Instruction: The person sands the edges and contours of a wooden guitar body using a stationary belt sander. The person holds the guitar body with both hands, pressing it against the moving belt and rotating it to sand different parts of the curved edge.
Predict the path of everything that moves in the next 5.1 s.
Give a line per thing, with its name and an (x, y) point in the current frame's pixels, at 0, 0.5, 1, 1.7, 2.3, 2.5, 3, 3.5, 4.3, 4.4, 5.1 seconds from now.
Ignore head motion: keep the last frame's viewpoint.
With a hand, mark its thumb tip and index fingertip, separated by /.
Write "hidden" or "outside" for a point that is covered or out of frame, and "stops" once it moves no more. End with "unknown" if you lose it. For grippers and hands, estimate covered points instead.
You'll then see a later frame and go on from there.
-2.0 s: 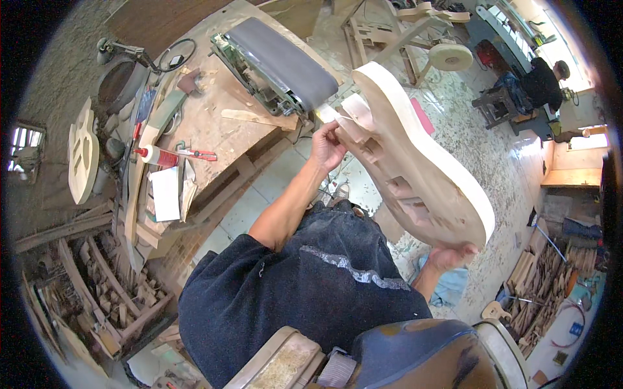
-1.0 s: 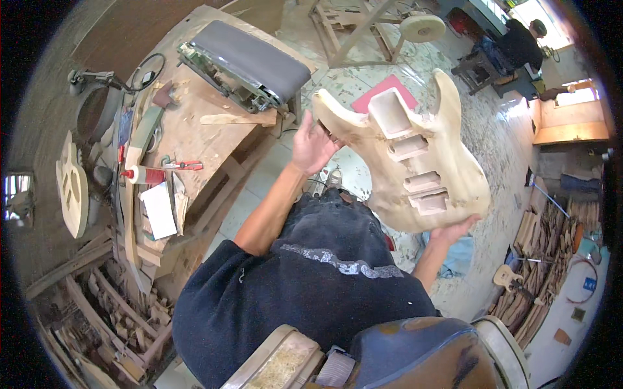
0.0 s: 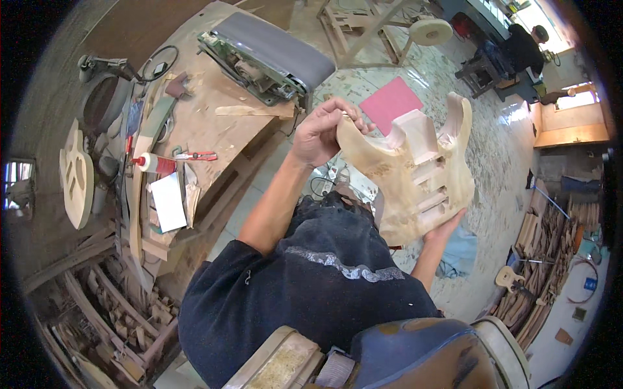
unfinished wooden guitar body with rectangular pickup cavities: (421, 180) (418, 179) (419, 173) (408, 157) (405, 155) (409, 156) (412, 152) (415, 154) (404, 156) (395, 149) (401, 145)
left hand: (335, 107)/(349, 116) (320, 111)/(344, 99) (351, 112)/(354, 104) (339, 105)/(349, 102) (336, 106)/(346, 104) (338, 106)/(348, 103) (340, 105)/(351, 101) (361, 115)/(352, 108) (332, 118)/(342, 116) (329, 117)/(339, 113) (342, 127)/(354, 124)
right hand: (466, 207)/(453, 190) (468, 214)/(456, 194) (472, 231)/(468, 207) (465, 214)/(460, 193) (468, 213)/(463, 193) (471, 215)/(467, 195) (475, 211)/(471, 190) (464, 194)/(450, 181) (467, 197)/(463, 187) (459, 192)/(458, 184) (451, 169)/(462, 166)

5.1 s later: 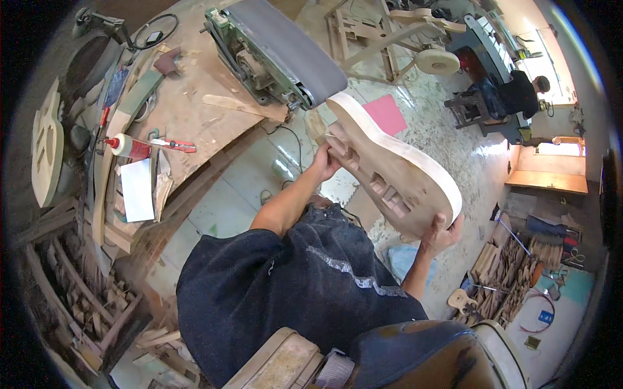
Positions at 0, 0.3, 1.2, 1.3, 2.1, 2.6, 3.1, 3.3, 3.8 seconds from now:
unfinished wooden guitar body with rectangular pickup cavities: (389, 173) (391, 170) (390, 161) (389, 157) (393, 205) (389, 217) (397, 257) (395, 264) (388, 258)
left hand: (330, 140)/(343, 139) (333, 142)/(346, 142) (322, 124)/(336, 123) (318, 124)/(331, 124) (332, 162)/(326, 156) (341, 188)/(333, 174) (345, 249)/(351, 233) (344, 261)/(349, 246) (338, 256)/(343, 241)
right hand: (439, 212)/(447, 208) (438, 208)/(448, 207) (442, 199)/(447, 200) (450, 195)/(448, 194) (430, 233)/(416, 218) (432, 258)/(421, 245) (442, 302)/(437, 282) (431, 310)/(425, 292) (420, 304)/(412, 286)

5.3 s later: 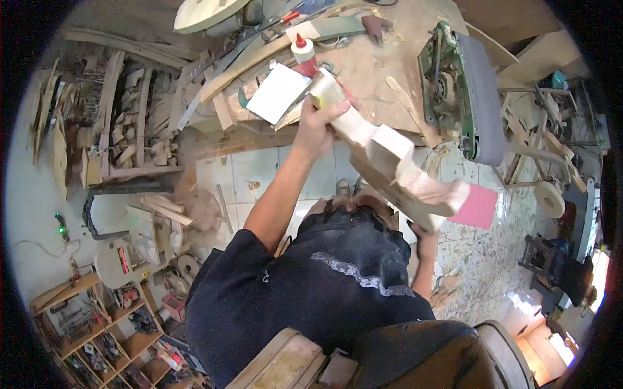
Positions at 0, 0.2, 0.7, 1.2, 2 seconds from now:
unfinished wooden guitar body with rectangular pickup cavities: (389, 167) (389, 128) (424, 81) (423, 76) (424, 76)
left hand: (345, 107)/(347, 92) (363, 54)/(362, 37) (453, 28)/(450, 10) (255, 89)/(259, 94) (226, 95)/(217, 78)
right hand: (413, 226)/(421, 211) (390, 191)/(398, 180) (399, 130)/(410, 126) (408, 125)/(418, 124) (340, 137)/(341, 143)

